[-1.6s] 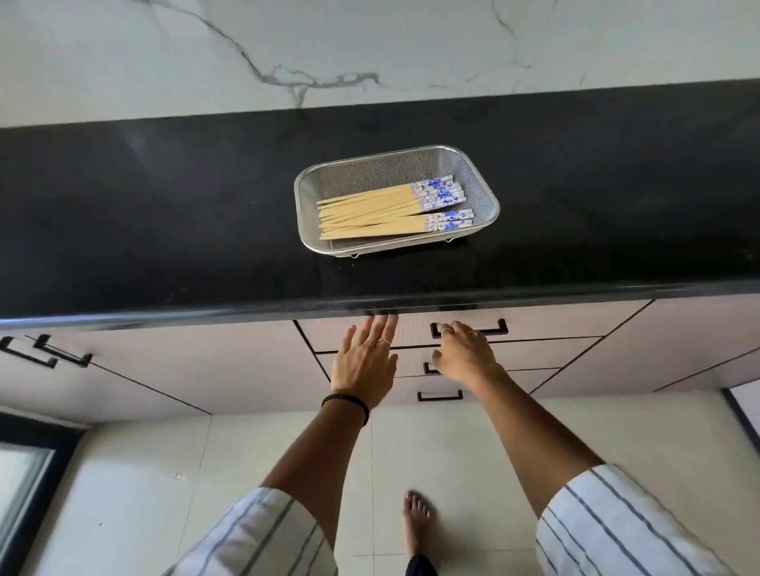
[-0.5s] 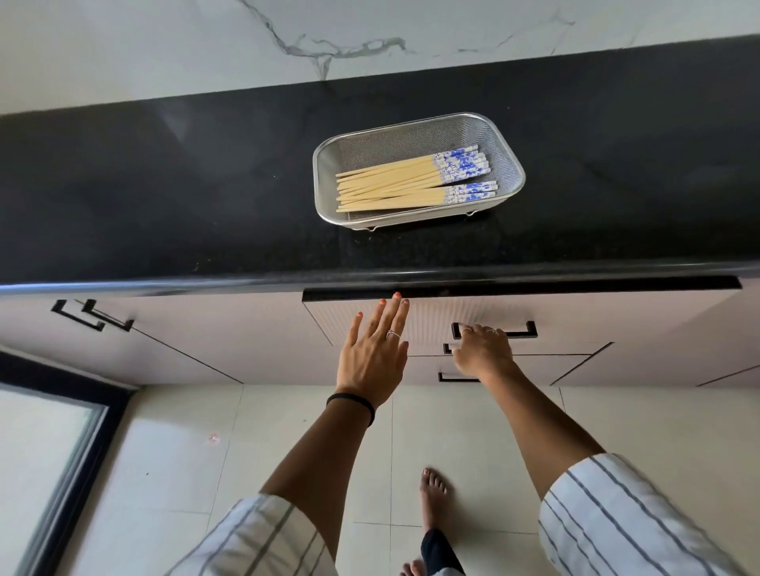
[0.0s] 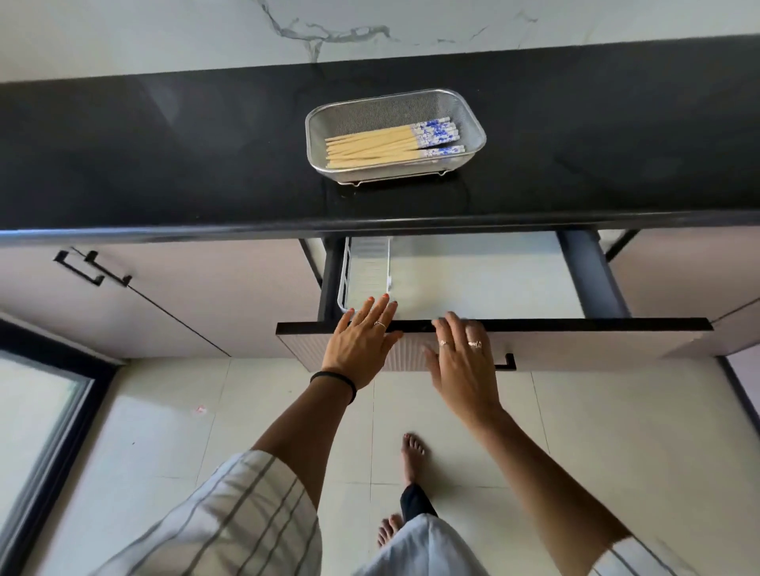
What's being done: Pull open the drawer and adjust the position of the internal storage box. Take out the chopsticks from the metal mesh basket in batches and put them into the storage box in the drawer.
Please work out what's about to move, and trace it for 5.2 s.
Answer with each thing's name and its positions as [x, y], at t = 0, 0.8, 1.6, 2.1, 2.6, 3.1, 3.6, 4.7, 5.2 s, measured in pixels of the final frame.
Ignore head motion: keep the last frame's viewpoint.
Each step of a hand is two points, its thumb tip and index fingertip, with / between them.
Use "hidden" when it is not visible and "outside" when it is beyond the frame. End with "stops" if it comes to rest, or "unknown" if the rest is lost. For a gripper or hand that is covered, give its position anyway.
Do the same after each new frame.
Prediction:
kitchen drawer with pink front: [473, 283] [477, 322] [481, 363] [464, 383] stops
bunch of wooden chopsticks with blue-white ends: [398, 157] [398, 157] [398, 157] [398, 157] [398, 157] [398, 157] [398, 157] [394, 176] [393, 179]
left hand: [397, 331]/[392, 298] [407, 450]/[392, 435] [407, 544]/[387, 521] [398, 514]/[375, 505] [330, 402]/[324, 392] [265, 274]/[264, 235] [325, 187]/[304, 140] [315, 180]/[324, 169] [315, 183]/[326, 157]
right hand: [429, 344]/[441, 324] [434, 456]/[451, 440] [442, 556]/[465, 539] [427, 500]/[448, 513] [350, 372]/[367, 391] [330, 242]/[332, 253] [376, 156]/[374, 157] [404, 183]/[403, 161] [395, 183]/[399, 170]

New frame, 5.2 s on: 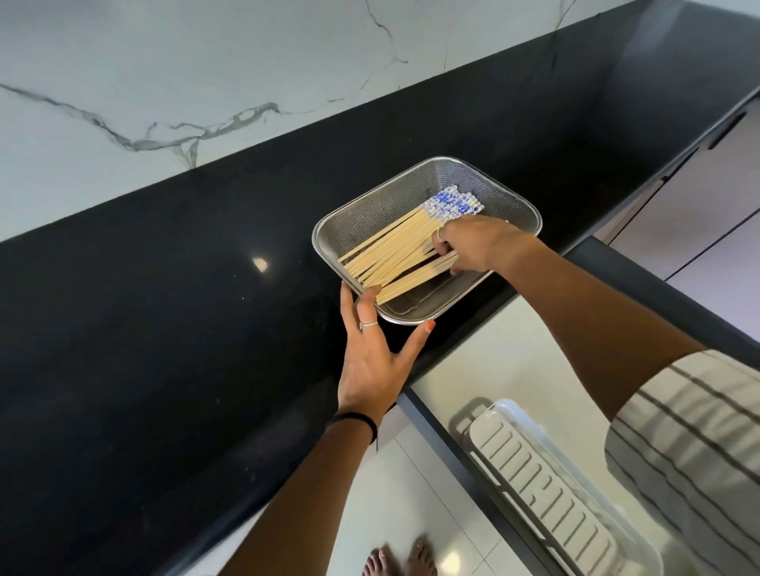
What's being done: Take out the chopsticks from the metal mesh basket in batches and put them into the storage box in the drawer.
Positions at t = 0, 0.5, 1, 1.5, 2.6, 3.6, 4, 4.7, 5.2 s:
bunch of wooden chopsticks with blue-white ends: [439, 265] [460, 219] [589, 361] [564, 499] [542, 506] stops
right hand: [453, 269]/[442, 252] [480, 227]/[451, 205] [591, 380]/[571, 377] [556, 501]/[548, 512] [547, 492]/[534, 482] [560, 505]/[538, 487] [569, 551]/[541, 489] [569, 520]/[541, 487] [555, 486]/[535, 464]

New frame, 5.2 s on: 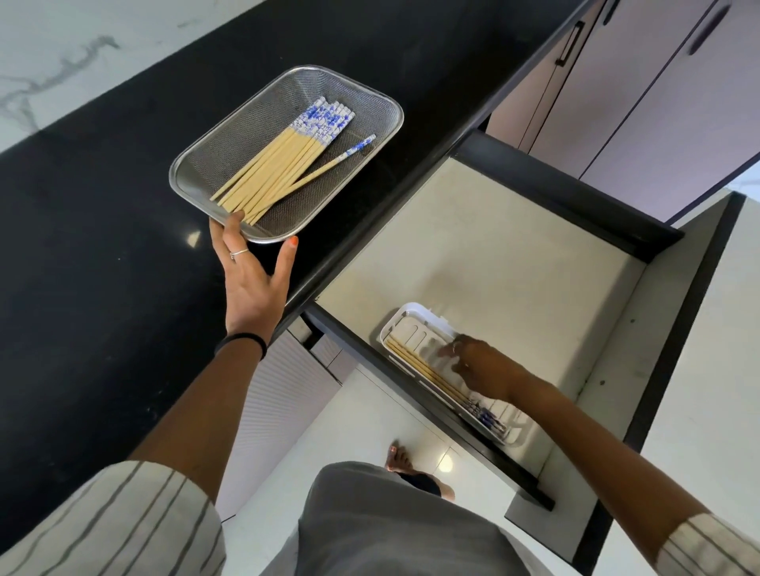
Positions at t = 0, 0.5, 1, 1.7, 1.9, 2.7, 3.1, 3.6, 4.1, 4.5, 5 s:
bunch of wooden chopsticks with blue-white ends: [305, 167] [305, 167] [303, 169] [307, 173] [306, 173] [332, 123] [448, 292] [460, 330] [460, 361] [451, 378] [450, 376]
left hand: [293, 238]/[246, 214] [291, 240]/[239, 208] [290, 235]/[236, 203] [291, 234]/[238, 202] [290, 234]/[239, 203] [285, 230]/[232, 198] [286, 234]/[234, 199] [289, 234]/[240, 203] stops
right hand: [454, 362]/[439, 350] [345, 163]/[335, 149] [319, 173]/[296, 166] [318, 171]/[289, 165] [312, 174]/[292, 169] [344, 144]/[314, 131] [436, 284]/[435, 297] [447, 325]/[448, 325] [457, 367]/[445, 357] [442, 362]/[439, 356] [463, 375]/[454, 359]

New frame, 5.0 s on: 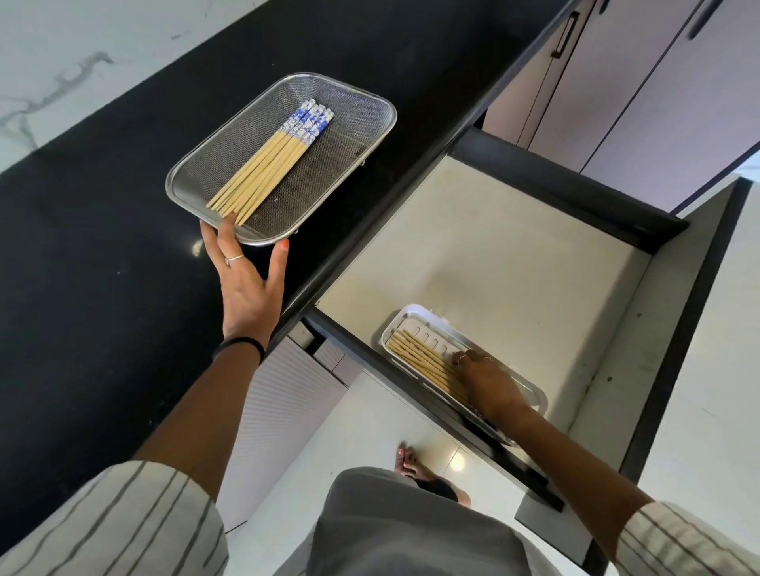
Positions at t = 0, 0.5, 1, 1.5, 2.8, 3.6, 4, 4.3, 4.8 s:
right hand: [467, 376]/[458, 360] [445, 375]/[443, 368] [457, 380]/[456, 373] [459, 385]/[452, 362] [470, 399]/[452, 359] [470, 389]/[452, 363] [454, 375]/[445, 361] [458, 374]/[450, 361] [453, 385]/[446, 371]

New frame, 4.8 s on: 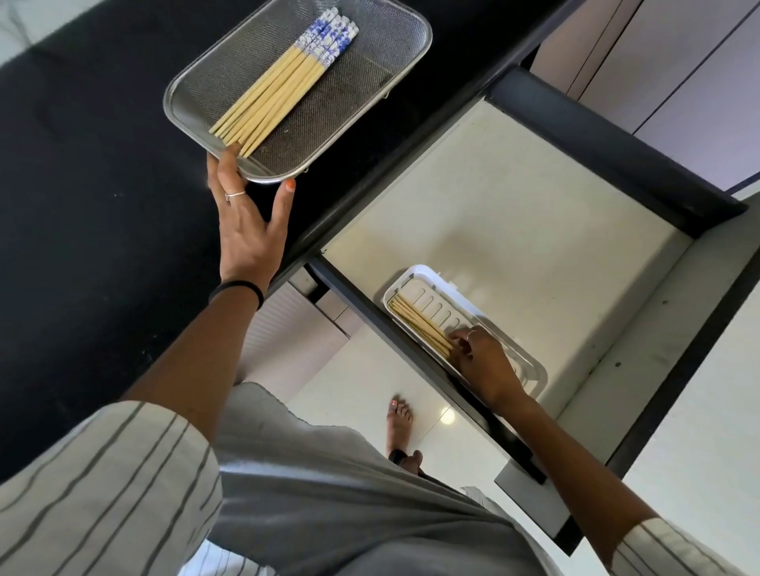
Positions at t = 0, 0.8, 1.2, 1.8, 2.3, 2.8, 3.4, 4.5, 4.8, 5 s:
bunch of wooden chopsticks with blue-white ends: [297, 89] [297, 89] [297, 89] [297, 89] [297, 89] [302, 93] [312, 40] [453, 297] [461, 301] [462, 311]
left hand: [290, 179]/[238, 149] [286, 177]/[240, 147] [286, 179]/[240, 147] [290, 181]/[242, 146] [285, 178]/[241, 147] [282, 172]/[240, 143] [284, 174]/[242, 142] [297, 189]/[252, 177] stops
right hand: [453, 351]/[448, 336] [451, 348]/[448, 338] [459, 353]/[446, 342] [414, 148]/[388, 149] [302, 100]/[284, 85] [317, 95]/[280, 80] [326, 37]/[299, 25] [437, 292]/[432, 293] [448, 290]/[440, 289] [450, 305]/[445, 301]

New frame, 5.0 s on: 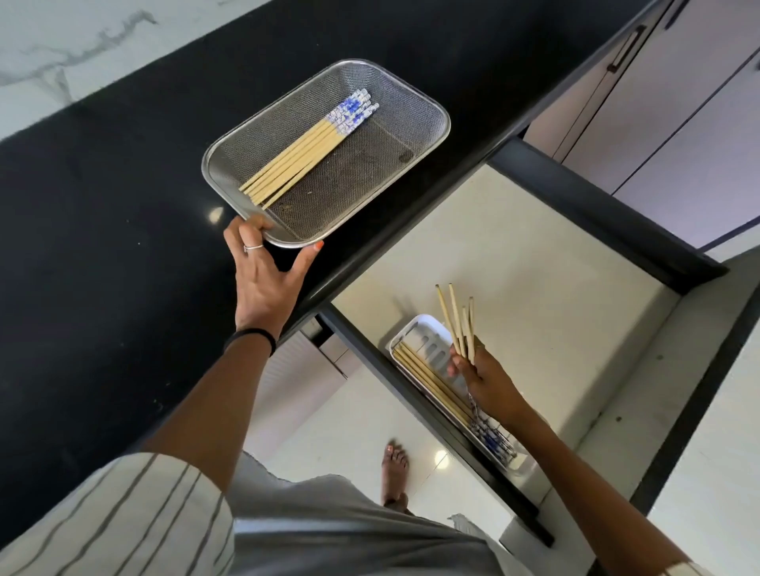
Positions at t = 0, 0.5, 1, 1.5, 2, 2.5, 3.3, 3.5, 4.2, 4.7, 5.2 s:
bunch of wooden chopsticks with blue-white ends: [465, 361] [461, 385] stops
right hand: [455, 355]/[449, 351] [450, 384]/[452, 377] [472, 397]/[464, 376] [473, 400]/[457, 383] [465, 418]/[448, 401] [460, 415]/[447, 386] [463, 412]/[449, 384] [457, 406]/[447, 386] [426, 364]/[403, 340] [420, 366]/[402, 348] [439, 379]/[436, 358]

